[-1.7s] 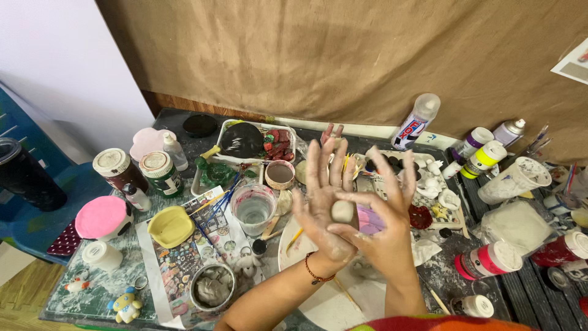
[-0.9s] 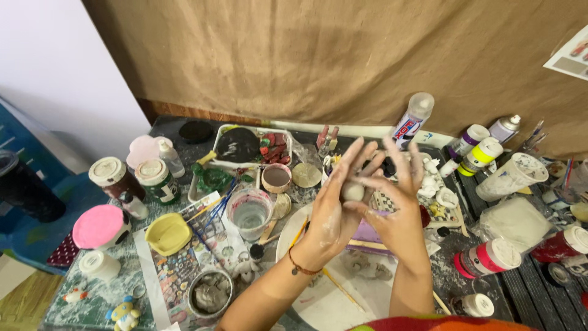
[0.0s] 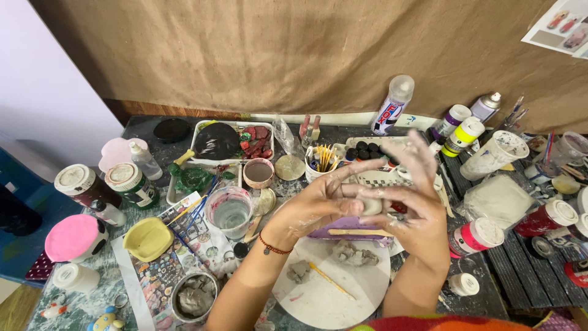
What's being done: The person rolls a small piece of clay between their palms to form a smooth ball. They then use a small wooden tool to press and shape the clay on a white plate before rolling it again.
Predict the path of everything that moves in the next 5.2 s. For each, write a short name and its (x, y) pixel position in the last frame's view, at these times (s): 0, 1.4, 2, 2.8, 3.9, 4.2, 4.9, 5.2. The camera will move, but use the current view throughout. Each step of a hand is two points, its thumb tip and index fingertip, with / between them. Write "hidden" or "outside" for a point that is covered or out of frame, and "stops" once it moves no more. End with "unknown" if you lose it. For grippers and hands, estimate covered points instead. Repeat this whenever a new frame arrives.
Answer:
small gray clay ball: (369, 205) (373, 207) (370, 202) (324, 203) (324, 207) (323, 205) (317, 203) (316, 205)
left hand: (359, 212)/(380, 166) (361, 204)/(377, 163) (356, 194)/(376, 162) (298, 160)/(336, 137) (295, 158)/(335, 133) (286, 163)/(320, 130) (261, 177)/(298, 132) (259, 186)/(294, 137)
right hand: (358, 223)/(368, 190) (371, 218)/(377, 193) (352, 211)/(370, 178) (318, 227)/(326, 182) (316, 228)/(320, 196) (311, 220)/(323, 195) (309, 219)/(320, 191) (316, 221)/(308, 192)

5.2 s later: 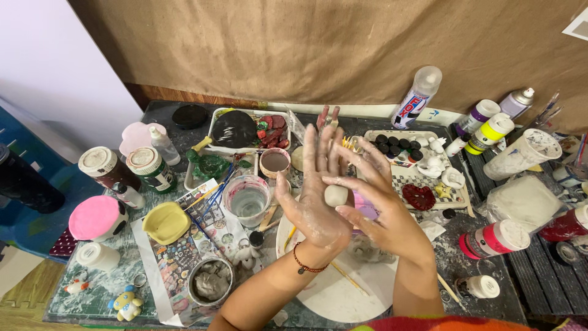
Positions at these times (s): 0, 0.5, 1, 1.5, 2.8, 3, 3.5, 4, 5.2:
small gray clay ball: (335, 196) (343, 199) (341, 201) (345, 214) (355, 198) (349, 200) (348, 196) (344, 197) (355, 203)
left hand: (277, 175)/(314, 126) (308, 163)/(336, 134) (294, 174)/(323, 122) (297, 198)/(323, 134) (333, 153)/(378, 135) (337, 160)/(375, 144) (331, 160)/(371, 148) (327, 153)/(367, 138) (337, 162)/(376, 152)
right hand: (334, 213)/(327, 182) (336, 213)/(325, 180) (336, 219)/(339, 192) (348, 230)/(343, 209) (340, 213)/(359, 186) (345, 218)/(349, 183) (349, 207)/(349, 179) (341, 212)/(348, 177) (352, 215)/(349, 191)

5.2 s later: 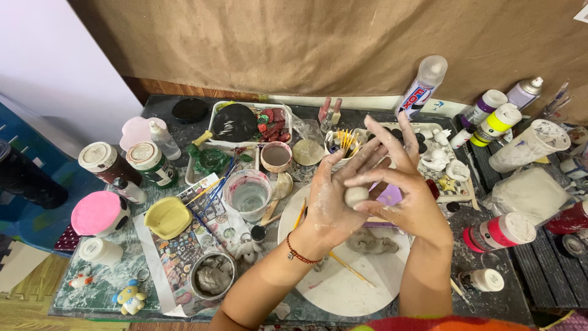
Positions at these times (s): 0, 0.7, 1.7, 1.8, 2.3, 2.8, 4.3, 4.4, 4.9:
small gray clay ball: (356, 196) (334, 192) (335, 189) (336, 189) (348, 199) (349, 197) (342, 193) stops
left hand: (339, 154)/(379, 143) (273, 170)/(306, 119) (285, 161)/(320, 117) (280, 167)/(311, 114) (301, 154)/(351, 132) (294, 153)/(346, 134) (285, 156)/(324, 121) (278, 162)/(313, 117) (276, 165)/(311, 114)
right hand: (353, 208)/(351, 184) (330, 206)/(335, 181) (329, 196)/(337, 177) (333, 196)/(338, 180) (347, 210)/(348, 186) (346, 208)/(344, 190) (340, 218)/(346, 172) (336, 216)/(344, 177) (334, 220)/(334, 184)

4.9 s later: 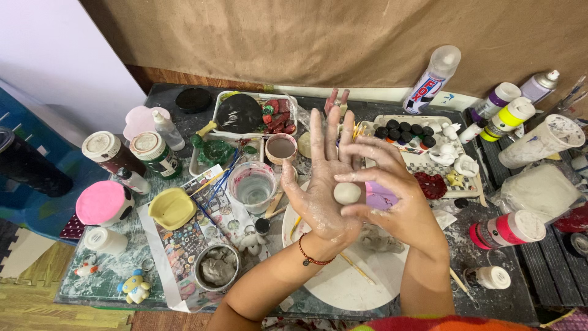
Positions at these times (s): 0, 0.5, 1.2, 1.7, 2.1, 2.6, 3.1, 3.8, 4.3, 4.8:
small gray clay ball: (346, 193) (345, 190) (356, 183) (379, 198) (385, 204) (359, 188) (351, 186) (355, 187) (346, 186) (342, 187)
left hand: (282, 160)/(318, 106) (284, 157)/(321, 107) (304, 151)/(333, 106) (361, 148)/(398, 130) (361, 166)/(399, 124) (300, 148)/(347, 110) (282, 154)/(327, 105) (324, 141)/(358, 113) (278, 166)/(314, 106) (283, 155)/(317, 106)
right hand: (341, 217)/(341, 180) (341, 205)/(344, 176) (355, 200)/(347, 173) (426, 197)/(398, 113) (469, 223)/(407, 126) (348, 213)/(357, 171) (337, 203)/(348, 168) (349, 206)/(347, 170) (334, 204)/(344, 172) (333, 205)/(338, 173)

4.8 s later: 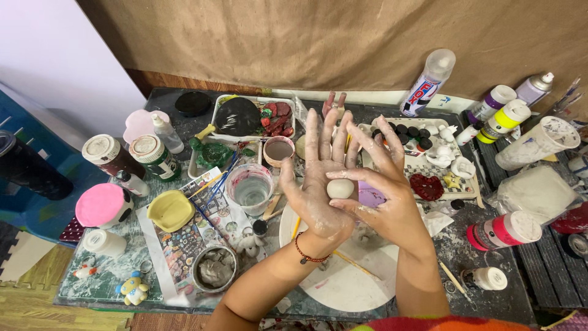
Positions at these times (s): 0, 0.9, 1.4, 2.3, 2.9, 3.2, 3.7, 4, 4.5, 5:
small gray clay ball: (340, 188) (347, 195) (348, 189) (348, 190) (344, 190) (350, 195) (343, 196) (343, 192) (342, 194) (356, 194)
left hand: (282, 157)/(315, 109) (300, 147)/(346, 105) (310, 151)/(341, 115) (319, 151)/(354, 124) (306, 154)/(342, 118) (323, 151)/(356, 122) (292, 159)/(330, 119) (290, 160)/(330, 120) (298, 155)/(334, 118) (325, 148)/(367, 120)
right hand: (331, 207)/(336, 176) (337, 212)/(341, 183) (337, 205)/(352, 171) (340, 203)/(346, 178) (346, 206)/(353, 173) (354, 211)/(352, 174) (336, 212)/(344, 178) (337, 204)/(345, 180) (341, 220)/(345, 170) (343, 219)/(352, 172)

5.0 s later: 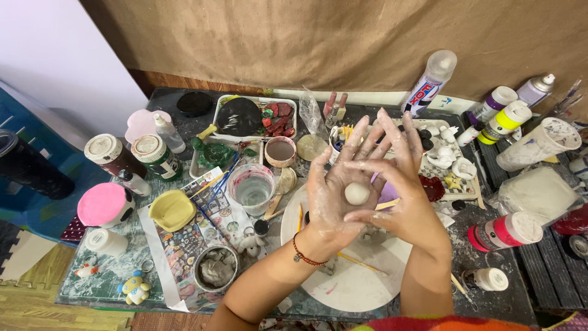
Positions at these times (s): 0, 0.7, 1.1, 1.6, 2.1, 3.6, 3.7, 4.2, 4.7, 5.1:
left hand: (326, 147)/(367, 119) (317, 149)/(359, 121) (302, 152)/(339, 120) (336, 142)/(388, 129) (334, 144)/(387, 124) (292, 173)/(328, 126) (301, 172)/(335, 129) (316, 159)/(356, 127) (307, 162)/(342, 127) (324, 148)/(370, 130)
right hand: (344, 217)/(353, 171) (349, 209)/(357, 174) (340, 207)/(342, 180) (359, 209)/(363, 180) (360, 206)/(366, 176) (344, 210)/(361, 179) (350, 210)/(359, 178) (346, 209)/(355, 177) (341, 202)/(347, 179) (353, 209)/(353, 177)

